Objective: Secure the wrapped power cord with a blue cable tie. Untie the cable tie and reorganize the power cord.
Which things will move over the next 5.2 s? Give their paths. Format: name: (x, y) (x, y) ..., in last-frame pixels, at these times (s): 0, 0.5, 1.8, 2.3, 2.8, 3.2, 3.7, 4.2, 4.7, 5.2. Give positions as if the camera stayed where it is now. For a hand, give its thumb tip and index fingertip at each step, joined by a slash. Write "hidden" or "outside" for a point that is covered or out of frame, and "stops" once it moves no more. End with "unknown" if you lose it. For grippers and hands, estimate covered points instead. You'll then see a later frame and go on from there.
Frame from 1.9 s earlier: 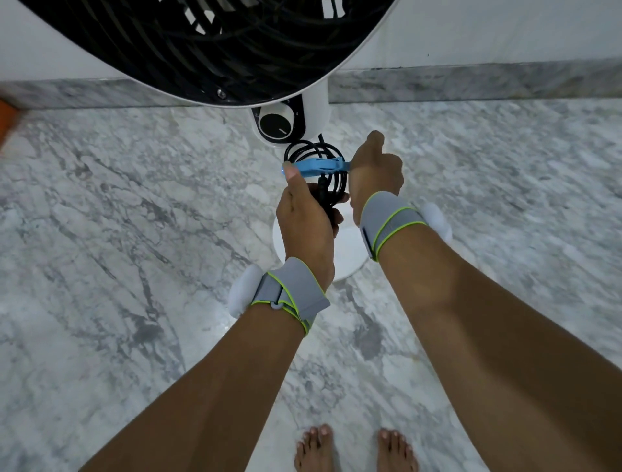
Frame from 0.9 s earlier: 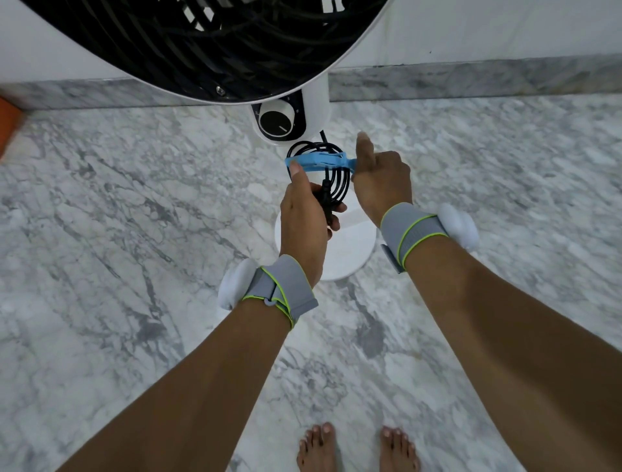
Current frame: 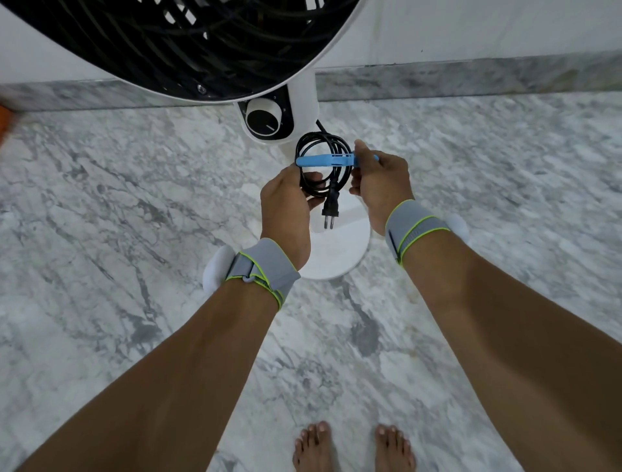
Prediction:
black power cord: (328, 175) (322, 184) (320, 169) (333, 179) (331, 191) (317, 179) (354, 210) (339, 236) (318, 238) (354, 258)
blue plastic clip (cable tie): (332, 160) (327, 174) (328, 163) (328, 182) (328, 182) (321, 177) (357, 204) (347, 228) (326, 239) (357, 258)
left hand: (296, 172)/(315, 173) (299, 167)/(307, 170) (309, 191)/(292, 175) (302, 206)/(291, 193) (326, 213)/(332, 212) (322, 209)/(331, 210) (343, 208)/(340, 213) (319, 224)/(351, 223) (333, 232)/(338, 241) (353, 231)/(366, 246)
right hand: (356, 144)/(352, 161) (346, 144)/(341, 162) (341, 177)/(331, 181) (349, 209)/(338, 213) (343, 211)/(345, 198) (323, 189)/(321, 156) (357, 210)/(365, 215) (362, 235)/(355, 234) (351, 208)/(354, 234) (360, 152)/(357, 194)

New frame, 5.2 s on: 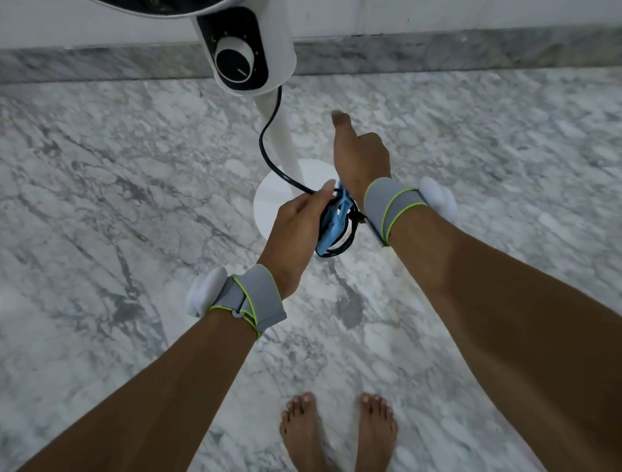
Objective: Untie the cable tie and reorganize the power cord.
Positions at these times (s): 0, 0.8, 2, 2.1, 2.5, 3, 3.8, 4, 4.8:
black power cord: (332, 216) (326, 244) (314, 212) (314, 210) (319, 204) (320, 201) (309, 237) (307, 231) (284, 161)
blue plastic clip (cable tie): (336, 216) (356, 218) (316, 195) stops
left hand: (331, 186)/(344, 202) (314, 212)/(323, 224) (307, 209)/(299, 227) (306, 205)/(300, 223) (307, 201)/(305, 217) (298, 208)/(303, 224) (297, 210)/(296, 197) (304, 212)/(322, 224) (257, 132)/(285, 132)
right hand: (338, 105)/(337, 153) (412, 135)/(388, 162) (336, 179)/(336, 189) (330, 186)/(330, 197) (336, 180)/(331, 193) (347, 265)/(350, 271) (304, 251)/(312, 265) (316, 223)/(308, 233) (292, 182)/(288, 171)

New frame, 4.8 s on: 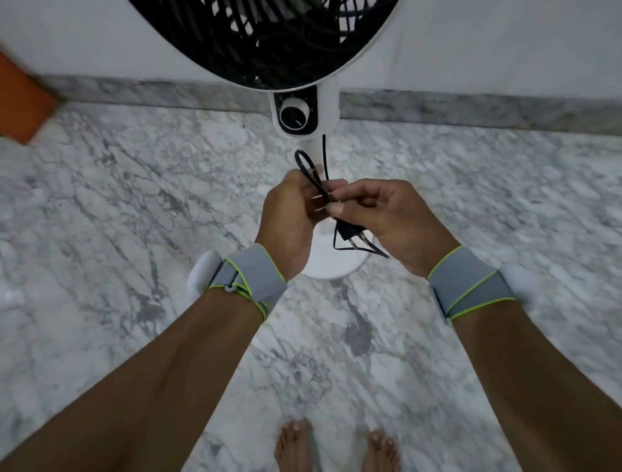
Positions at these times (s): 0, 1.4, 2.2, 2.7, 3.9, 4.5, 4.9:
black power cord: (326, 195) (337, 196) (326, 194) (343, 199) (352, 190) (391, 187) (361, 205)
left hand: (308, 171)/(329, 173) (349, 186)/(363, 196) (336, 177)/(346, 172) (355, 177)/(347, 178) (341, 184)/(351, 199) (344, 199)/(337, 238) (318, 185)/(328, 186)
right hand: (331, 212)/(329, 203) (354, 198)/(360, 180) (352, 179)/(346, 194) (363, 163)/(357, 170) (390, 167)/(380, 164) (422, 141)/(408, 145) (397, 173)/(387, 181)

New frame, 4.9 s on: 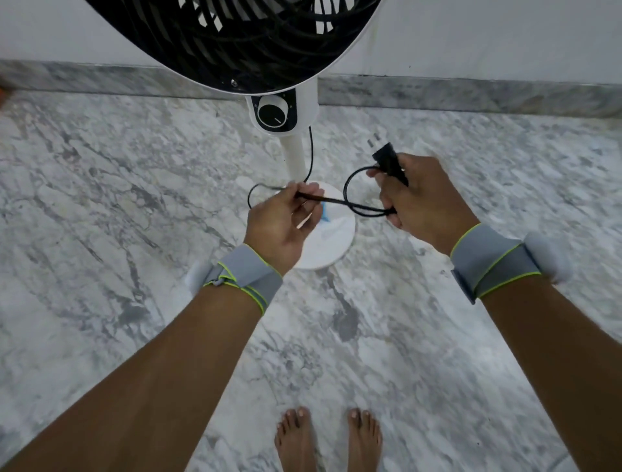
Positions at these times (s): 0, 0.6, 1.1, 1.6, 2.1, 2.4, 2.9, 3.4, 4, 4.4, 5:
black power cord: (345, 202) (331, 224) (324, 213) (338, 194) (339, 205) (348, 229) (331, 205) (328, 188) (335, 199) (324, 178) (330, 173)
left hand: (301, 183)/(311, 184) (339, 207)/(338, 212) (311, 190)/(331, 206) (330, 171)/(335, 193) (345, 202)/(349, 205) (351, 225)/(345, 233) (329, 198)/(314, 200) (321, 169)/(319, 184) (318, 145)/(319, 182) (297, 126)/(309, 158) (325, 148)/(332, 154)
right hand: (379, 169)/(369, 176) (350, 194)/(341, 203) (353, 189)/(316, 179) (352, 171)/(345, 167) (352, 180)/(323, 167) (348, 208)/(318, 198) (340, 187)/(334, 184) (328, 188)/(324, 183) (332, 176)/(325, 176) (339, 160)/(328, 167) (335, 155)/(331, 157)

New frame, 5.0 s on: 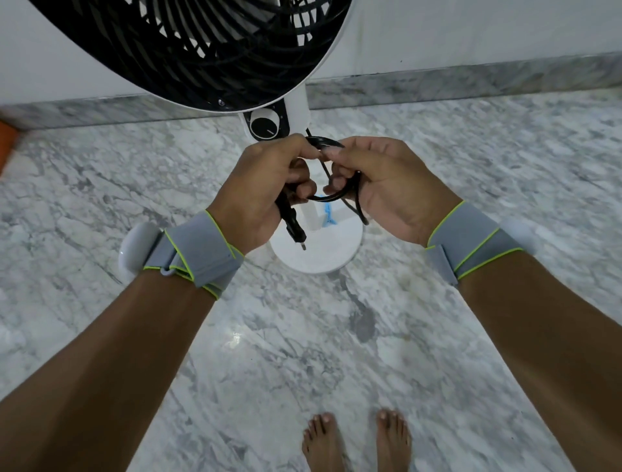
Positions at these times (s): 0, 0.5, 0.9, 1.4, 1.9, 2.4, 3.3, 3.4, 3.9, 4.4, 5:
black power cord: (324, 177) (319, 174) (311, 173) (314, 169) (312, 165) (320, 172) (306, 173) (308, 177) (312, 173) (313, 159) (301, 178)
left hand: (317, 154)/(323, 159) (308, 166)/(312, 168) (291, 154)/(270, 167) (304, 162)/(301, 167) (299, 112)/(273, 152) (294, 118)/(313, 153) (277, 135)/(283, 171) (283, 139)/(303, 173) (282, 123)/(270, 168) (287, 105)/(277, 146) (260, 134)/(261, 172)
right hand: (327, 159)/(322, 161) (327, 165)/(315, 171) (319, 174)/(316, 179) (316, 141)/(319, 152) (316, 145)/(311, 155) (316, 134)/(308, 151) (312, 154)/(295, 160) (321, 160)/(298, 166) (314, 141)/(307, 155) (323, 115)/(326, 123) (316, 181)/(303, 172)

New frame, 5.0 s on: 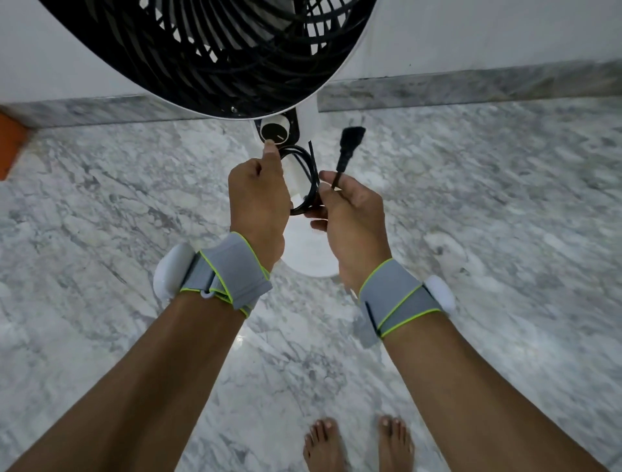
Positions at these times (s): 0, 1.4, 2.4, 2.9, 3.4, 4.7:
black power cord: (311, 185) (328, 205) (331, 204) (329, 213) (319, 199) (304, 183)
left hand: (270, 141)/(271, 180) (317, 198)/(302, 202) (327, 183)/(326, 179) (325, 204)/(323, 212) (294, 180)/(302, 190) (300, 158)/(288, 178)
right hand: (326, 188)/(312, 179) (329, 191)/(323, 192) (348, 181)/(329, 182) (332, 187)/(320, 194) (314, 186)/(311, 187) (310, 171)/(324, 183)

